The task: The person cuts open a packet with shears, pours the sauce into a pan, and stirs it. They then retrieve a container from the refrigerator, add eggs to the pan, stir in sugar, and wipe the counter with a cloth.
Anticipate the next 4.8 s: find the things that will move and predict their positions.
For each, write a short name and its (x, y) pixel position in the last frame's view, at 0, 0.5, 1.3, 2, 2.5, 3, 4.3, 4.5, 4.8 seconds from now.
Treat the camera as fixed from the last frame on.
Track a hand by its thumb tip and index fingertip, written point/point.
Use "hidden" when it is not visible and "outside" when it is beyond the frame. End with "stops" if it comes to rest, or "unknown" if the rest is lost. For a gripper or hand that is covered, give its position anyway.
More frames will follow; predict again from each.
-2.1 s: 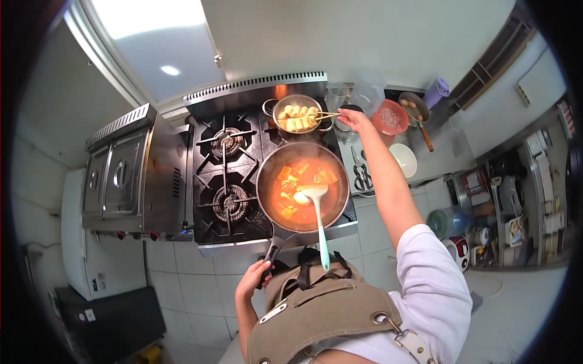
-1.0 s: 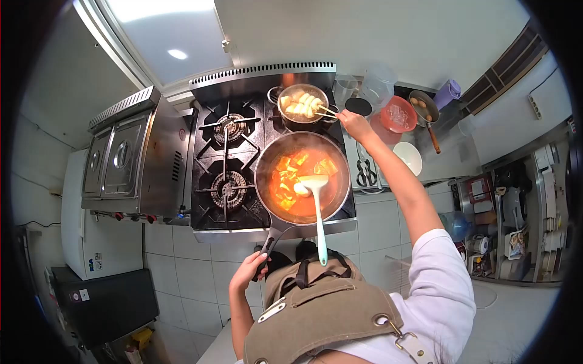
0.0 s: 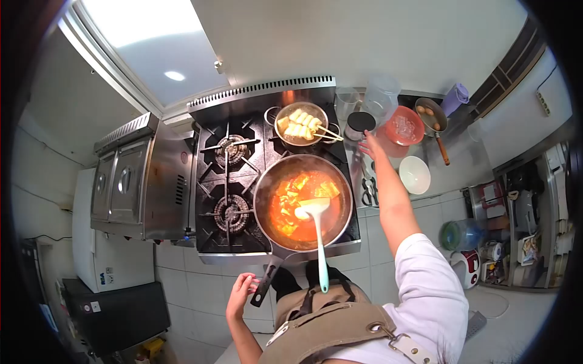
clear sugar container with black lid: (359, 126) (368, 130) (312, 237) (281, 278) (262, 259) (264, 254) (214, 254) (220, 252) (240, 248)
small clear plastic scoop: hidden hidden hidden hidden (286, 256) (283, 266) (296, 181) (301, 186) (312, 198)
left hand: (250, 277)/(254, 277) (228, 265)/(232, 263) (286, 245)/(296, 240) (254, 271)/(259, 273) (236, 256)/(243, 258) (240, 249)/(246, 246) (195, 260)/(201, 254) (202, 255)/(205, 257) (216, 252)/(221, 240)
right hand: (364, 129)/(363, 134) (367, 139)/(362, 143) (290, 264)/(292, 256) (304, 271)/(307, 265) (311, 269)/(309, 265) (304, 278)/(297, 270) (316, 183)/(317, 181) (313, 199)/(312, 192) (332, 208)/(333, 202)

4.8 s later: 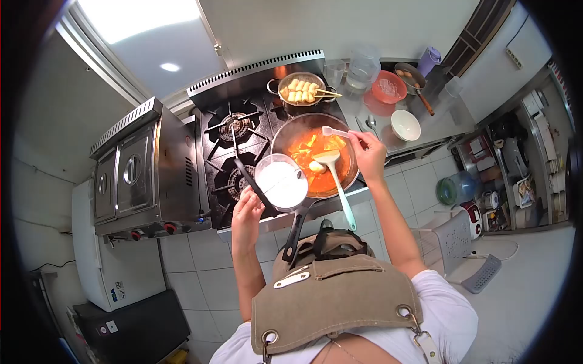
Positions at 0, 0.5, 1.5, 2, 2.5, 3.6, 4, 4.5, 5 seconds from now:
clear sugar container with black lid: (279, 183) (308, 186) (295, 193) (308, 196) (303, 195) (294, 196) (308, 195) (333, 184) (350, 179)
small clear plastic scoop: (332, 132) (326, 181) (313, 164) (315, 175) (313, 170) (318, 174) (321, 182) (358, 185) hidden
left hand: (252, 197)/(254, 186) (278, 193)/(281, 201) (265, 203)/(269, 210) (275, 203)/(282, 206) (273, 202)/(279, 206) (265, 203)/(270, 206) (277, 202)/(283, 204) (305, 187)/(313, 181) (327, 179)/(331, 178)
right hand: (351, 137)/(351, 132) (341, 186)/(338, 180) (327, 164)/(326, 158) (326, 181)/(321, 177) (324, 164)/(323, 160) (335, 167)/(332, 163) (337, 187)/(333, 182) (369, 193)/(370, 187) (371, 158)/(365, 148)

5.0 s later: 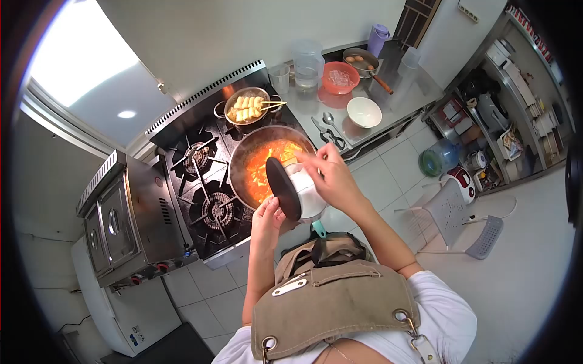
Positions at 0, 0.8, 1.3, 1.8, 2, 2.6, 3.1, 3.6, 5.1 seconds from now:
clear sugar container with black lid: (299, 191) (315, 152) (202, 281) outside outside hidden hidden hidden hidden
left hand: (274, 198)/(279, 195) (301, 171)/(306, 175) (212, 314)/(211, 308) outside outside unknown
right hand: (309, 167)/(303, 159) (330, 156)/(333, 136) (206, 294)/(204, 260) outside outside unknown

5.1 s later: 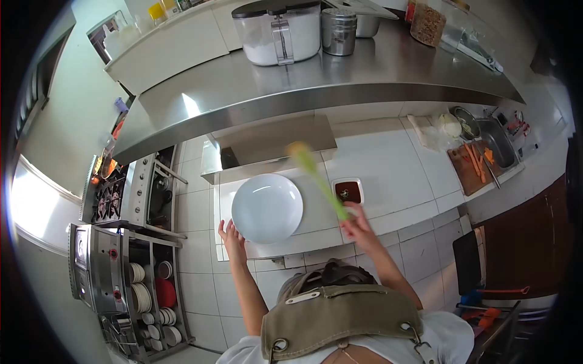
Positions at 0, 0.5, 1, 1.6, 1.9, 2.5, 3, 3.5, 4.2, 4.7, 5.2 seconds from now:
lime green silicone spatula: (319, 180) (408, 180) (408, 185) (408, 185) (408, 185) (408, 185) (408, 185) (408, 185) (406, 179) (267, 190) (231, 297)
long stainless steel cover: (267, 148) (267, 148) (267, 148) (267, 148) (267, 148) (267, 148) (269, 148) (277, 146) stops
left hand: (232, 225)/(223, 220) (241, 226)/(226, 225) (233, 231)/(218, 232) (224, 239)/(217, 240) (215, 261)/(201, 263) (175, 200)/(180, 194) (190, 174)/(193, 171) (197, 171)/(193, 168) (199, 219)/(196, 213) (277, 200)/(283, 200) (233, 294)/(239, 291)
right hand: (345, 220)/(346, 205) (415, 212)/(419, 203) (340, 201)/(364, 175) (334, 206)/(349, 177) (309, 214)/(315, 190) (327, 154)/(341, 148) (340, 141)/(348, 140) (345, 136)/(351, 136) (402, 198)/(406, 195) (327, 212)/(333, 203) (416, 131)/(415, 124)

